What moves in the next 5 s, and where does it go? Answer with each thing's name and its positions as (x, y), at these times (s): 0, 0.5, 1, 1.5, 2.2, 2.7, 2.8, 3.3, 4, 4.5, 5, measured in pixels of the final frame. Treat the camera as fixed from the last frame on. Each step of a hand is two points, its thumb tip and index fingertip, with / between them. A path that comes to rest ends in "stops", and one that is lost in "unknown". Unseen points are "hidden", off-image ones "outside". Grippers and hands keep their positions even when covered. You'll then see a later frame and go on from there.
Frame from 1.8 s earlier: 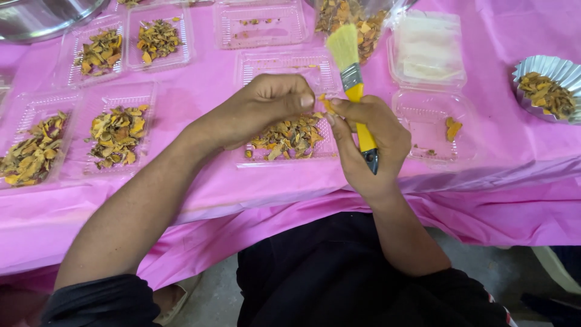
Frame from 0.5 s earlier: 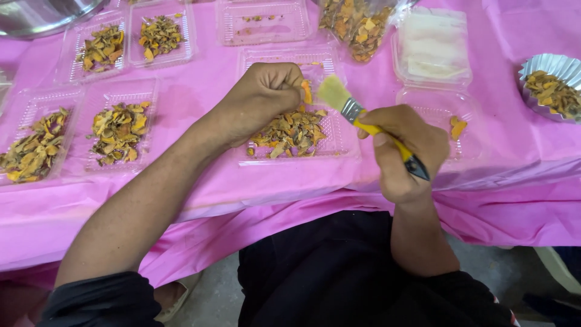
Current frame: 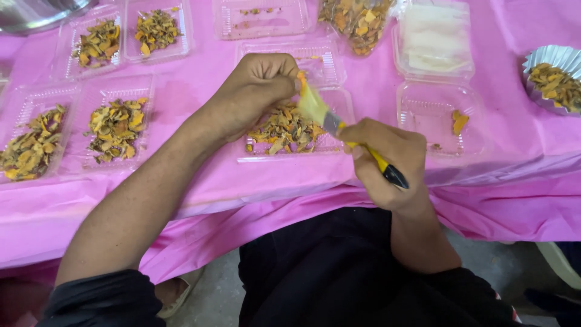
yellow-handled paintbrush: (350, 137) (376, 94) (457, 83) (365, 114) (345, 128) (354, 133) (356, 124) (348, 108) (434, 87) (338, 99) (347, 144)
narrow orange turmeric slice: (301, 80) (317, 99) (424, 84) (420, 97) (414, 117) stops
small brownish turmeric piece: hidden hidden hidden (299, 104) (295, 83) (301, 88) (305, 96) (324, 120) (389, 130) (435, 137) (435, 137)
flat yellow-orange turmeric chip: hidden hidden hidden hidden hidden hidden hidden hidden (296, 108) (318, 108) (300, 76)
left hand: (297, 86)/(284, 94) (313, 100)/(308, 108) (283, 115)/(265, 118) (279, 115)/(278, 117) (283, 86)/(275, 96) (285, 99)/(282, 102) (285, 105)/(285, 107) (317, 117)/(314, 124) (288, 114)/(276, 124) (308, 117)/(302, 123) (286, 99)/(281, 92)
right hand: (364, 147)/(348, 140) (365, 110)/(353, 103) (436, 76)/(433, 87) (370, 126)/(365, 98) (349, 152)/(331, 142) (361, 153)/(343, 148) (361, 148)/(344, 147) (333, 122)/(330, 117) (426, 97)/(406, 90) (322, 105)/(321, 114) (358, 139)/(348, 129)

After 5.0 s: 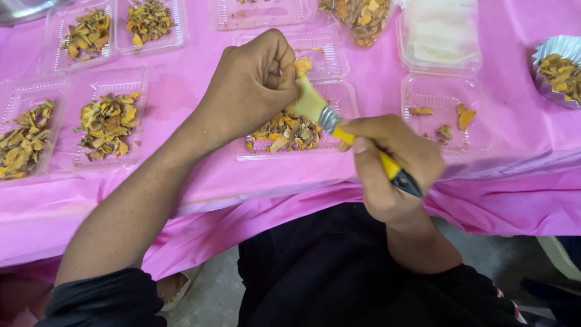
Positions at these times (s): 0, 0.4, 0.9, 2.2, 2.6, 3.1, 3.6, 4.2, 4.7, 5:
yellow-handled paintbrush: (352, 139) (367, 117) (333, 95) (383, 129) (359, 92) (500, 56) (409, 84) (343, 97) (345, 94) (350, 87)
flat yellow-orange turmeric chip: (302, 66) (302, 66) (316, 94) (306, 76) (329, 112) hidden hidden (416, 119) stops
left hand: (288, 90)/(282, 83) (286, 88)/(283, 81) (296, 105)/(296, 106) (297, 81)/(288, 84) (320, 114)/(314, 121) (303, 130)/(296, 131) (302, 119)/(299, 127) (271, 108)/(274, 116) (313, 108)/(305, 117) (289, 120)/(298, 120)
right hand: (364, 133)/(353, 122) (371, 132)/(364, 117) (323, 115)/(321, 100) (401, 138)/(388, 121) (339, 114)/(340, 98) (484, 61)/(471, 58) (404, 90)/(385, 90) (343, 117)/(320, 105) (319, 113)/(322, 101) (326, 105)/(327, 100)

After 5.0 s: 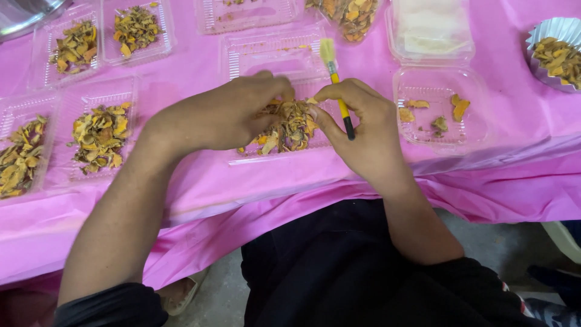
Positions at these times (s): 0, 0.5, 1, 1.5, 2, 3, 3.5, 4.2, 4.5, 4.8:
yellow-handled paintbrush: (337, 86) (334, 90) (328, 97) (374, 93) (332, 142) (330, 124) (328, 130) (338, 120) (348, 149) (338, 153)
long brown turmeric slice: hidden hidden (304, 115) (291, 83) (291, 72) (300, 121) (302, 119) (284, 114) (273, 103) (268, 95)
left hand: (280, 123)/(288, 123) (285, 125)/(279, 132) (290, 127)/(292, 133) (271, 116)/(261, 116) (273, 111)/(264, 112) (297, 124)/(290, 131) (296, 136)/(293, 141) (283, 132)/(281, 135) (275, 124)/(263, 122) (270, 117)/(267, 115)
right hand: (314, 106)/(315, 101) (317, 112)/(310, 104) (310, 110)/(309, 111) (377, 99)/(373, 82) (342, 135)/(333, 117) (305, 130)/(304, 121) (304, 125)/(302, 125) (331, 114)/(326, 108) (358, 155)/(346, 133) (345, 162)/(333, 140)

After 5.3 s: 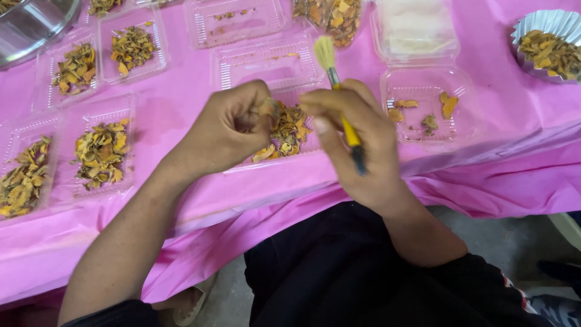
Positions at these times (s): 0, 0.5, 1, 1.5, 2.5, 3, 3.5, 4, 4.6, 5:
yellow-handled paintbrush: (340, 100) (455, 65) (369, 106) (306, 85) (305, 91) (305, 91) (310, 96) (311, 96) (308, 98) (334, 129)
long brown turmeric slice: (267, 108) (412, 65) (422, 88) (431, 108) stops
small yellow turmeric flake: hidden hidden hidden hidden hidden (277, 114) (275, 93) (279, 93) (275, 104) (268, 96)
left hand: (272, 126)/(257, 129) (261, 123)/(268, 123) (262, 128)/(250, 140) (254, 121)/(255, 119) (270, 118)/(274, 129) (272, 121)/(264, 132) (277, 102)/(281, 107) (276, 100)/(280, 104) (274, 116)/(277, 120) (266, 114)/(263, 117)
right hand: (312, 124)/(304, 102) (409, 65)/(416, 64) (347, 116)/(339, 117) (313, 121)/(275, 99) (308, 132)/(281, 120) (289, 119)/(280, 120) (291, 107)/(287, 102) (292, 112)/(286, 112) (297, 112)/(285, 107) (345, 139)/(332, 124)

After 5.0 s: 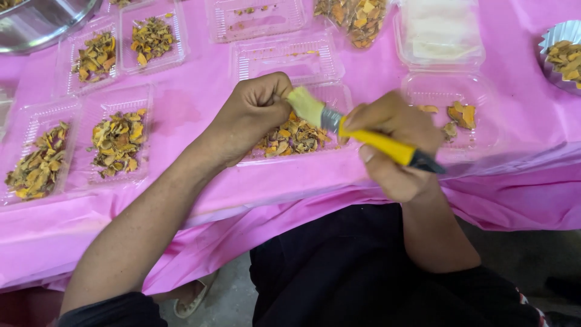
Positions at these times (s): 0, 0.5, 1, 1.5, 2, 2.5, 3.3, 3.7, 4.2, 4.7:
yellow-handled paintbrush: (356, 130) (371, 101) (332, 98) (323, 107) (341, 136) (360, 87) (491, 63) (358, 100) (335, 108) (325, 119)
small yellow turmeric flake: (288, 94) (292, 96) (309, 107) (305, 112) (278, 91) (290, 91) hidden hidden hidden hidden
rough tan turmeric piece: hidden hidden hidden hidden hidden hidden hidden (292, 119) (314, 116) (304, 122)
left hand: (284, 112)/(282, 114) (287, 108)/(283, 112) (302, 110)/(295, 121) (301, 118)/(292, 125) (283, 104)/(268, 107) (285, 102)/(278, 107) (304, 146)/(293, 150) (301, 130)/(294, 133) (302, 116)/(303, 125) (299, 128)/(296, 132)
right hand: (367, 142)/(353, 125) (365, 125)/(350, 120) (312, 115)/(314, 113) (307, 120)/(309, 122) (351, 144)/(338, 120) (344, 109)/(331, 96) (473, 61)/(458, 60) (335, 125)/(333, 110) (319, 123)/(319, 120) (321, 132)/(319, 118)

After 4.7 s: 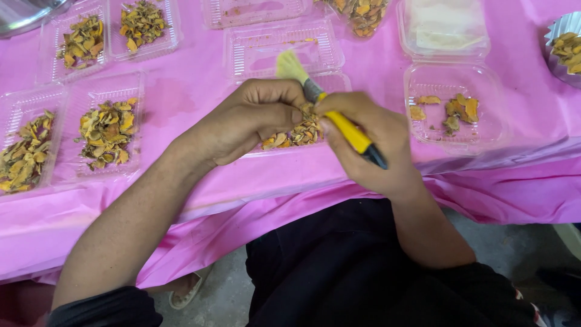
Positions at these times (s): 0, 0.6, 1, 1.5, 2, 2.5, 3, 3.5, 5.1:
yellow-handled paintbrush: (330, 107) (370, 140) (369, 137) (343, 92) (343, 101) (383, 137) (371, 94) (466, 56) (498, 57)
rough tan turmeric piece: (307, 111) (283, 108) (293, 105) (311, 106) (314, 120) (301, 110) (305, 108) hidden (462, 58)
left hand: (301, 117)/(298, 122) (282, 112)/(272, 111) (283, 114)/(277, 114) (305, 113)/(300, 128) (309, 119)/(306, 130) (299, 109)/(284, 121) (307, 109)/(299, 120) (300, 101)/(296, 100) (303, 82)/(297, 88)
right hand: (325, 121)/(323, 106) (370, 148)/(362, 131) (364, 141)/(354, 137) (313, 119)/(319, 107) (326, 111)/(321, 107) (398, 143)/(380, 132) (363, 108)/(352, 93) (428, 59)/(434, 67) (466, 58)/(478, 50)

